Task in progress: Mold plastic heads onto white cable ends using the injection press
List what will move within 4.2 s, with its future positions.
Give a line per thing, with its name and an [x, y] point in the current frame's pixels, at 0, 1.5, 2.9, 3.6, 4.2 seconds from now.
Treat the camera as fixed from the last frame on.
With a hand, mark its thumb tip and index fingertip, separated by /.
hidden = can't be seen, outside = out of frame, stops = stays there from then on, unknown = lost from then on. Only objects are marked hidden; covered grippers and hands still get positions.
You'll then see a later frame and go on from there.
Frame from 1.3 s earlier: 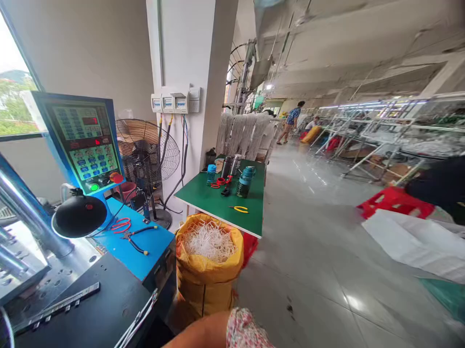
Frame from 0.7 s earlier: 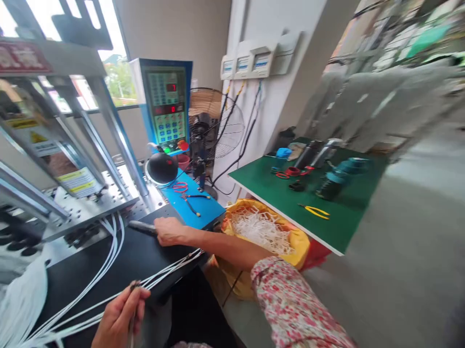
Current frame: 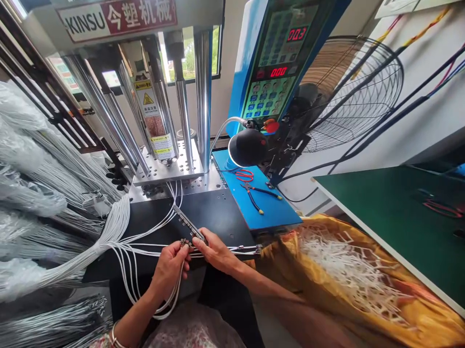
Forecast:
slotted metal jig bar: [190, 225] [184, 228] [184, 228] [182, 234] [184, 232]
bunch of four white cables: [173, 298] [175, 290] [175, 284] stops
left hand: [190, 244]/[192, 251] [191, 241]/[191, 253] [176, 235]/[182, 243] [178, 235]/[181, 245] [175, 232]/[180, 240]

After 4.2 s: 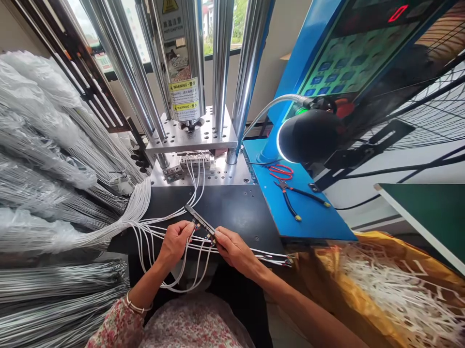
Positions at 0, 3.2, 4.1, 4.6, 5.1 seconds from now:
bunch of four white cables: [190, 273] hidden [198, 209] [200, 204] [200, 201]
left hand: [194, 223]/[198, 231] [173, 197]/[177, 196] [191, 175]/[199, 177] [192, 168]/[197, 171] [192, 164]/[191, 159]

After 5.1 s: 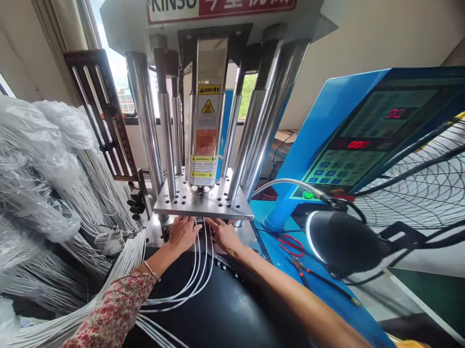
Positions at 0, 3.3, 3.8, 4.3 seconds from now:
right hand: [215, 230]/[203, 218] outside unknown

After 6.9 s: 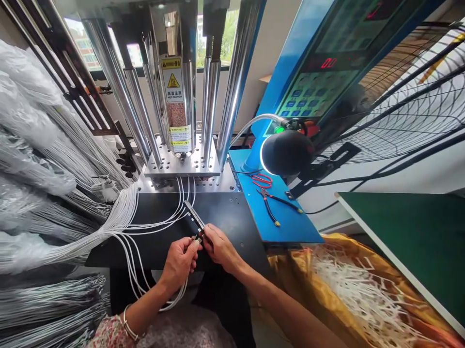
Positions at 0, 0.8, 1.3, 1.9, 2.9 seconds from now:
slotted metal jig bar: [197, 220] [196, 222] [193, 225] [195, 223] [191, 229]
left hand: [199, 240]/[201, 250] [198, 237]/[200, 245] [199, 237]/[200, 247] [185, 231]/[187, 241] [185, 233]/[187, 240]
right hand: [204, 226]/[203, 237] [205, 229]/[208, 242] [202, 232]/[207, 245] [203, 232]/[208, 244] [202, 236]/[207, 248]

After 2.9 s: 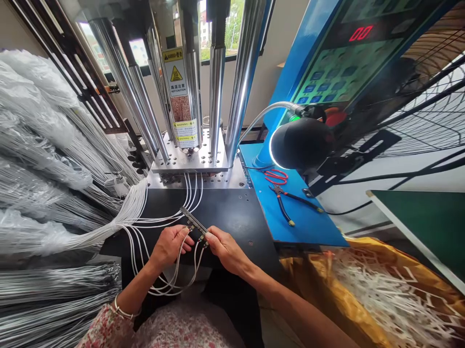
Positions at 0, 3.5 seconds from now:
slotted metal jig bar: [197, 224] [223, 226]
bunch of four white cables: [183, 274] [208, 241]
left hand: [190, 228]/[193, 234] [160, 175]/[158, 170]
right hand: [207, 232]/[212, 244] [230, 198]/[233, 204]

